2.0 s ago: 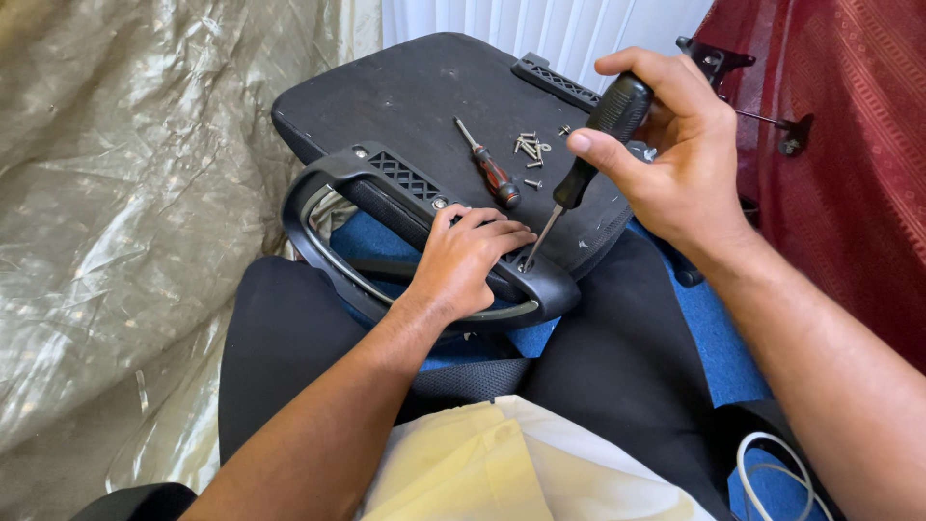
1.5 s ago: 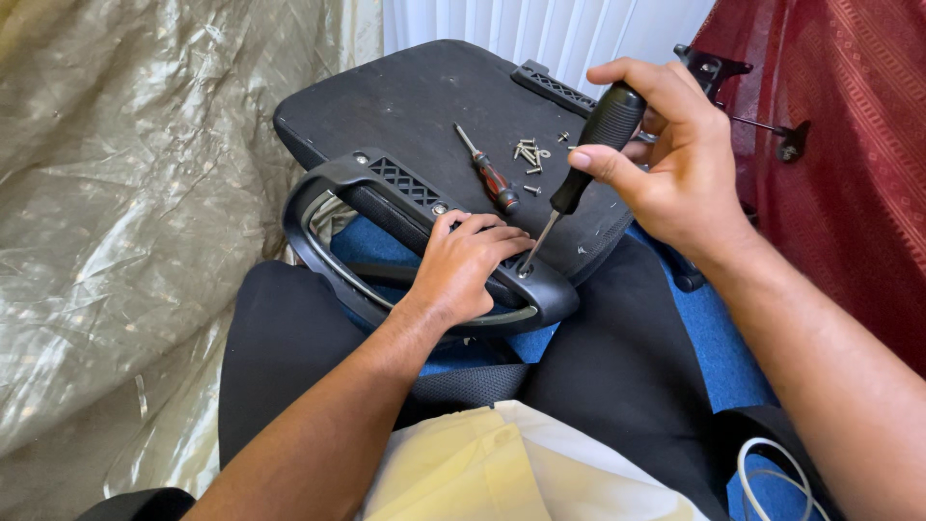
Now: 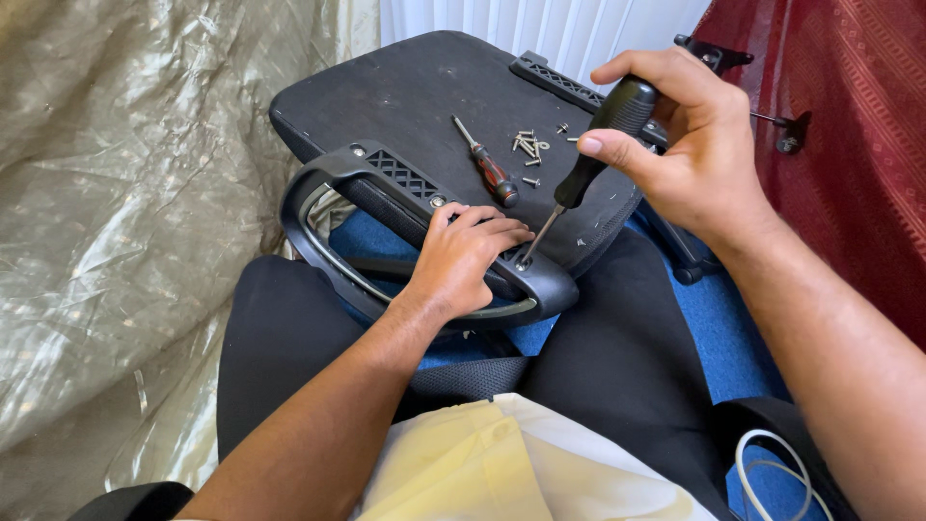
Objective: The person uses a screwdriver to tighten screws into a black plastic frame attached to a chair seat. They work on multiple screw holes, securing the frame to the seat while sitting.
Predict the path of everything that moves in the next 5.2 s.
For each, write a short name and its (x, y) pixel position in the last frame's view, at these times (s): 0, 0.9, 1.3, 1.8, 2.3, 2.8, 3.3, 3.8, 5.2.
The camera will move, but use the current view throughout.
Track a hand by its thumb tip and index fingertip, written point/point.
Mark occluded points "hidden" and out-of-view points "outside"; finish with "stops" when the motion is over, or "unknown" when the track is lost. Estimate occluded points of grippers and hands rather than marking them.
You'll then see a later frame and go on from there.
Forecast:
left hand: (486, 269)/(527, 236) (490, 270)/(524, 239) (490, 270)/(527, 236) (490, 269)/(528, 236) (464, 290)/(523, 223) (488, 227)/(443, 262) (494, 222)/(482, 241) stops
right hand: (583, 142)/(601, 85) (615, 140)/(610, 50) (577, 132)/(611, 75) (566, 133)/(592, 70) (602, 134)/(612, 59) (597, 145)/(604, 51) (591, 140)/(587, 63) (566, 136)/(588, 78) (574, 133)/(614, 86)

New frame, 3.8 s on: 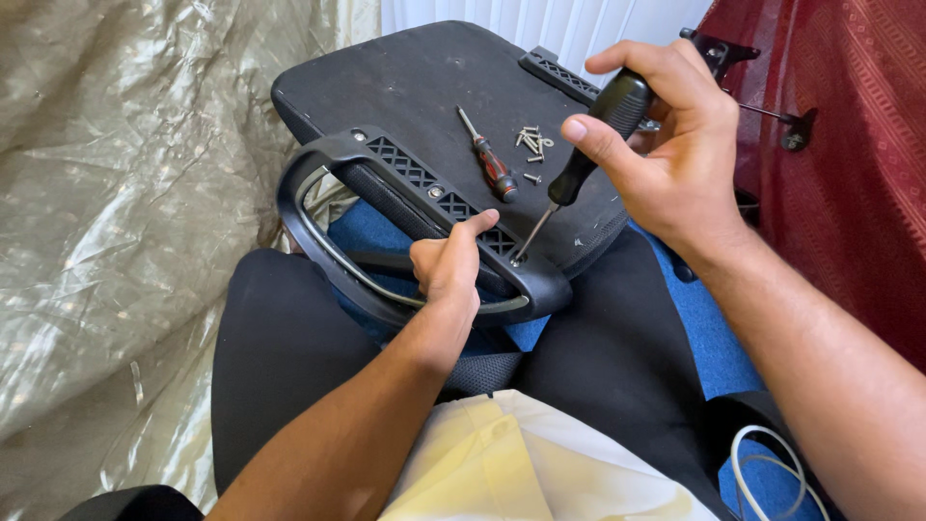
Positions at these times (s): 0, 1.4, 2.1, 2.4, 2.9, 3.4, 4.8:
large black-handled screwdriver: (583, 159) (591, 163) (621, 167) (620, 162) (618, 161) (627, 153) (506, 101)
left hand: (495, 217)/(477, 243) (493, 214)/(477, 239) (493, 212)/(473, 232) (494, 211)/(470, 232) (493, 212)/(469, 234) (492, 207)/(454, 234) (463, 197)/(421, 223)
right hand: (572, 129)/(597, 70) (580, 128)/(623, 81) (654, 132)/(682, 61) (655, 129)/(682, 64) (649, 133)/(679, 60) (661, 120)/(700, 46) (521, 64)/(546, 30)

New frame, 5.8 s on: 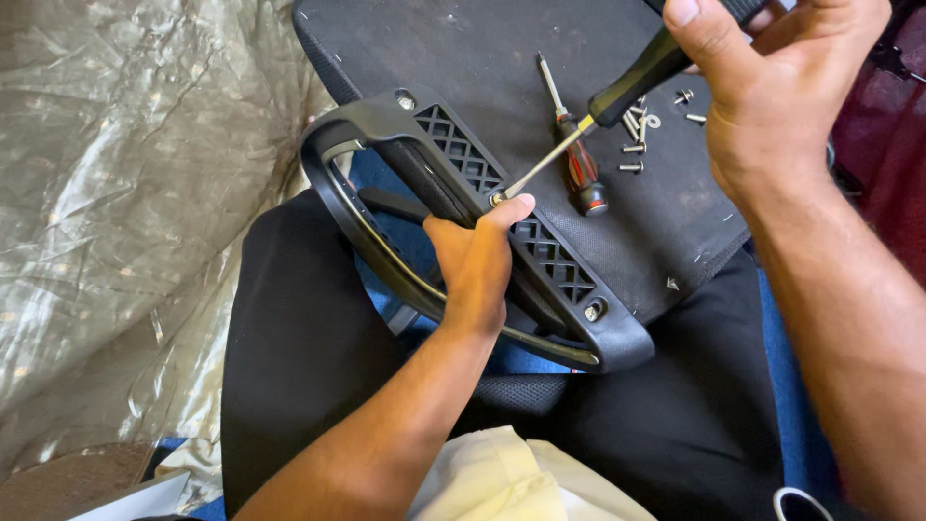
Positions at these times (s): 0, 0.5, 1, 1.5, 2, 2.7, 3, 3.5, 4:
large black-handled screwdriver: (622, 94) (601, 99) (582, 95) (580, 100) (584, 99) (578, 90) (588, 98) (581, 95) (578, 79)
left hand: (521, 196)/(475, 191) (518, 200)/(468, 195) (520, 202)/(469, 197) (523, 200)/(475, 198) (521, 204)/(473, 200) (525, 210)/(494, 199) (528, 210)/(497, 204) (525, 214)/(472, 210) (527, 209)/(495, 205)
right hand: (682, 19)/(714, 3) (658, 32)/outside (662, 29)/(657, 16) (654, 32)/outside (656, 12)/(658, 5) (601, 40)/outside (594, 10)/outside (576, 59)/outside (608, 45)/outside

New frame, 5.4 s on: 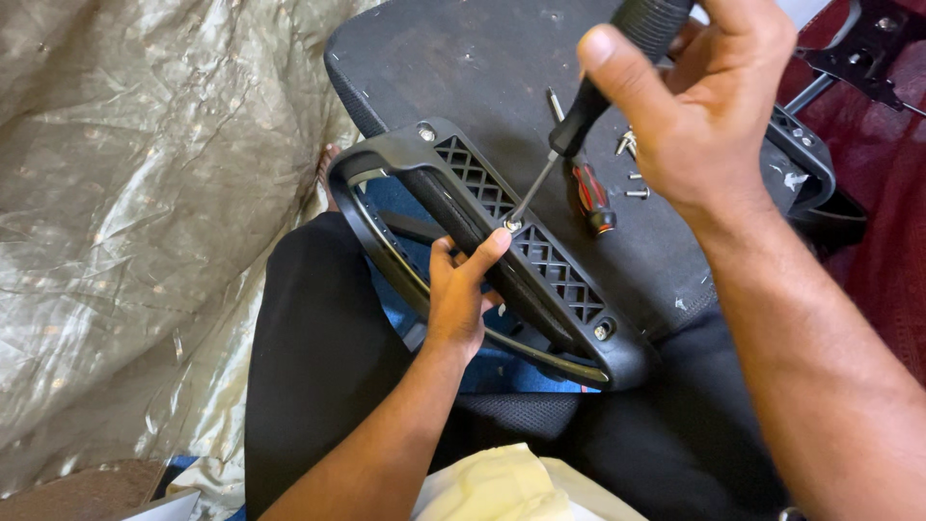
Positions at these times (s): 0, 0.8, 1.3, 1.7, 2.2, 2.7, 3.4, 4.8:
large black-handled screwdriver: (584, 111) (579, 120) (566, 116) (578, 115) (570, 110) (573, 108) (582, 108) (575, 117)
left hand: (499, 241)/(476, 234) (498, 244)/(499, 239) (498, 243)/(496, 233) (499, 240)/(498, 234) (500, 238)/(501, 237) (499, 237)/(503, 235) (500, 238)/(502, 235) (508, 229)/(497, 220)
right hand: (593, 49)/outside (564, 81)/(611, 11) (571, 66)/(582, 29) (562, 49)/(609, 28) (577, 81)/(600, 13) (578, 47)/(600, 3) (578, 54)/outside (550, 79)/(604, 5)

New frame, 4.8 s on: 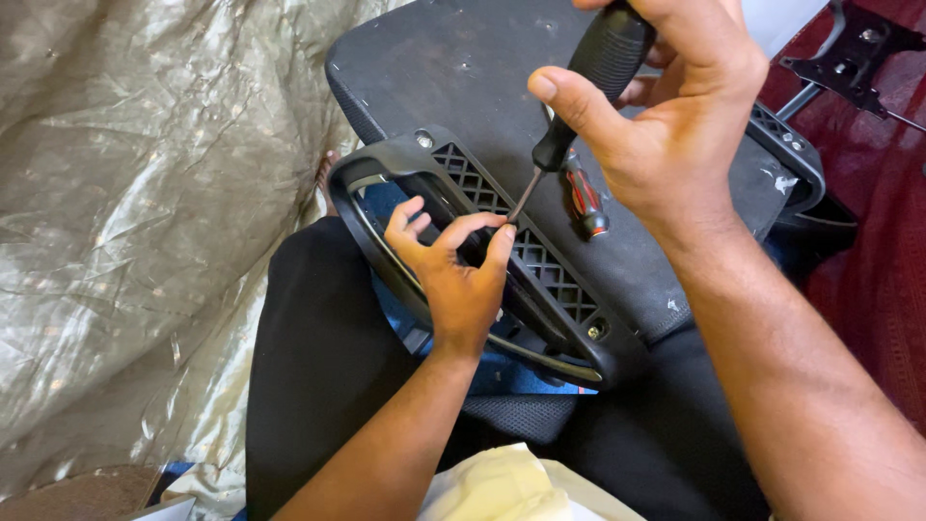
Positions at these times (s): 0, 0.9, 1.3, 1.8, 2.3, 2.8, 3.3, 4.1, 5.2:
large black-handled screwdriver: (570, 122) (597, 127) (613, 137) (603, 127) (601, 137) (589, 123) (573, 123) (560, 121) (562, 134)
left hand: (506, 231)/(495, 223) (510, 231)/(512, 220) (505, 230)/(513, 221) (500, 232)/(513, 221) (511, 238)/(513, 223) (511, 233)/(512, 219) (510, 233)/(508, 220) (501, 243)/(508, 219) (525, 240)/(510, 220)
right hand: (547, 85)/(598, 17) (611, 86)/outside (606, 89)/(677, 36) (610, 100)/(644, 9) (588, 83)/(649, 31) (608, 93)/outside (549, 94)/(579, 6) (532, 97)/outside (551, 114)/(577, 22)

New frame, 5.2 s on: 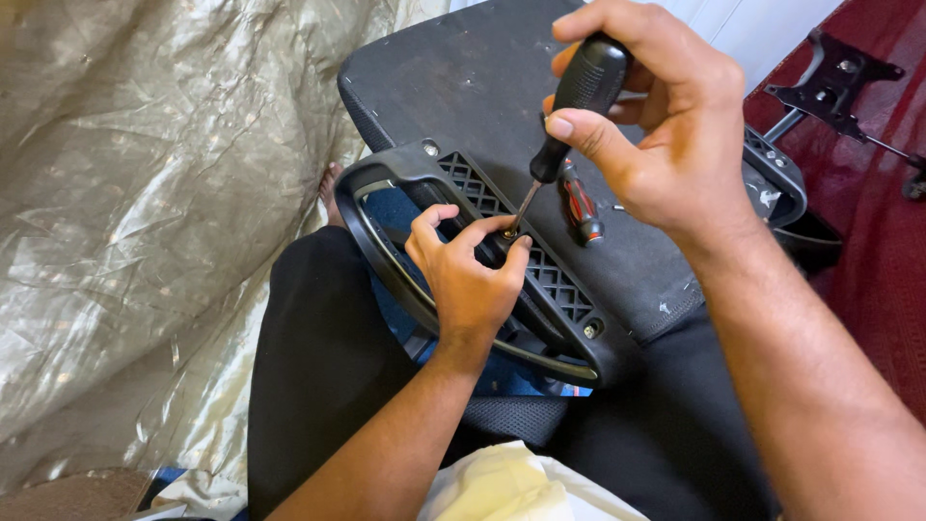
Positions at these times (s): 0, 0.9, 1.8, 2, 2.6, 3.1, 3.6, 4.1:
left hand: (524, 243)/(510, 224) (518, 237)/(511, 220) (515, 239)/(518, 203) (504, 227)/(521, 201) (529, 202)/(527, 192) (528, 205)/(531, 188) (523, 216)/(530, 203) (521, 214)/(533, 193)
right hand: (550, 120)/(573, 38) (559, 121)/(571, 29) (580, 88)/(585, 4) (543, 107)/(567, 26) (591, 53)/outside (583, 89)/(577, 26) (558, 101)/(561, 29) (552, 89)/(590, 21)

